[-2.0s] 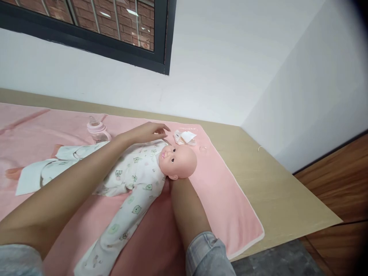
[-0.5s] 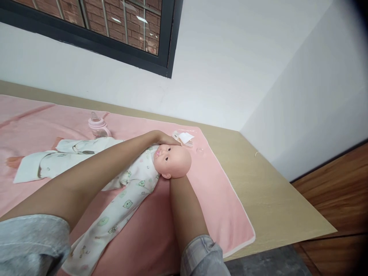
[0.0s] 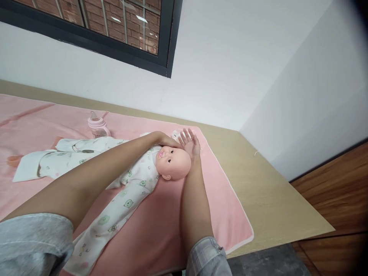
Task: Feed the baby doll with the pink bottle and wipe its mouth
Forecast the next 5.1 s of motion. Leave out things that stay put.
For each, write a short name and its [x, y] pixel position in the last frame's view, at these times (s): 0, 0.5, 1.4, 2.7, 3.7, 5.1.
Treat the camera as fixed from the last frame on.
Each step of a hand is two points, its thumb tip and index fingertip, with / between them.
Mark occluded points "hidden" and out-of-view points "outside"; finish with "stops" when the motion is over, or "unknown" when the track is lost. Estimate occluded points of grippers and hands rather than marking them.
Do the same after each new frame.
white tissue: [185, 137] [185, 137] [187, 128] [146, 144] [154, 136] [159, 158]
right hand: [194, 134]/[188, 130] [196, 137]/[195, 136] [192, 131]/[193, 127] [154, 131]/[154, 112] [152, 130]/[155, 111] [183, 143]/[183, 142]

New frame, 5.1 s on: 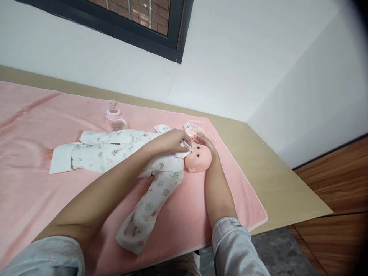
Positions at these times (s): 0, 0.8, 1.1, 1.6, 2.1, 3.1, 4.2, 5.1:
white tissue: [184, 150] [184, 146] [185, 144] [188, 143] [192, 145] [187, 145] [185, 146] [188, 143]
left hand: [186, 150]/[190, 151] [185, 145]/[188, 145] [184, 144]/[189, 143] [185, 143]/[191, 144] [188, 145]/[194, 147] [186, 144]/[190, 145] [186, 148]/[189, 149] [186, 144]/[189, 145]

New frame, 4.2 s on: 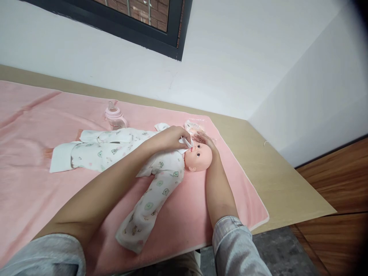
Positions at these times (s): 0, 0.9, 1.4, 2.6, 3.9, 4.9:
white tissue: [185, 145] [188, 141] [189, 139] [189, 129] [205, 137] [198, 127]
left hand: [187, 147]/[189, 148] [186, 143]/[189, 144] [187, 141]/[192, 142] [186, 133]/[191, 133] [122, 92]/[123, 88] [124, 112]/[105, 101]

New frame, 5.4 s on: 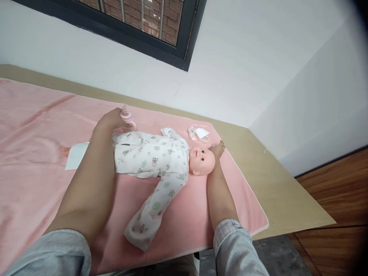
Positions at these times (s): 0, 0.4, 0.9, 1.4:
pink baby bottle: [128, 120] [128, 120] [161, 114] [180, 124]
clear bottle cap: hidden hidden [218, 116] [192, 112]
right hand: [215, 141]/[219, 141] [215, 140]/[220, 139] [213, 118]/[223, 109] [187, 120]/[193, 97]

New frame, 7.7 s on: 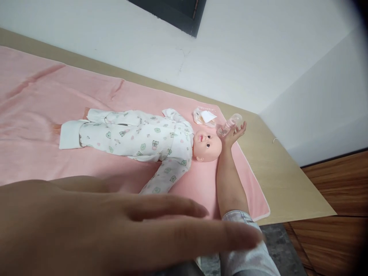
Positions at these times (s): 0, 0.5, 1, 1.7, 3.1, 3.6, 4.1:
pink baby bottle: [229, 126] [229, 127] [239, 120] [194, 100] [131, 95] [131, 97] [132, 99]
clear bottle cap: [236, 120] [236, 120] [246, 114] [204, 84] [221, 132] [220, 131] hidden
right hand: [237, 126]/[246, 122] [226, 125]/[243, 122] [235, 118]/[254, 114] [187, 98]/[205, 81] [218, 133]/[224, 130] [216, 130]/[226, 128] [222, 125]/[227, 127]

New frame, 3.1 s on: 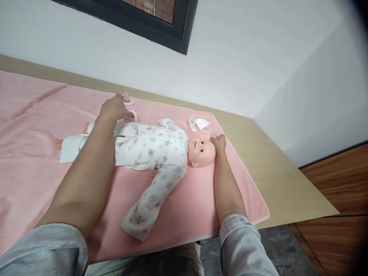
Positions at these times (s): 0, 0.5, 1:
right hand: [213, 138]/[219, 135] [211, 136]/[220, 133] [216, 130]/[221, 132]

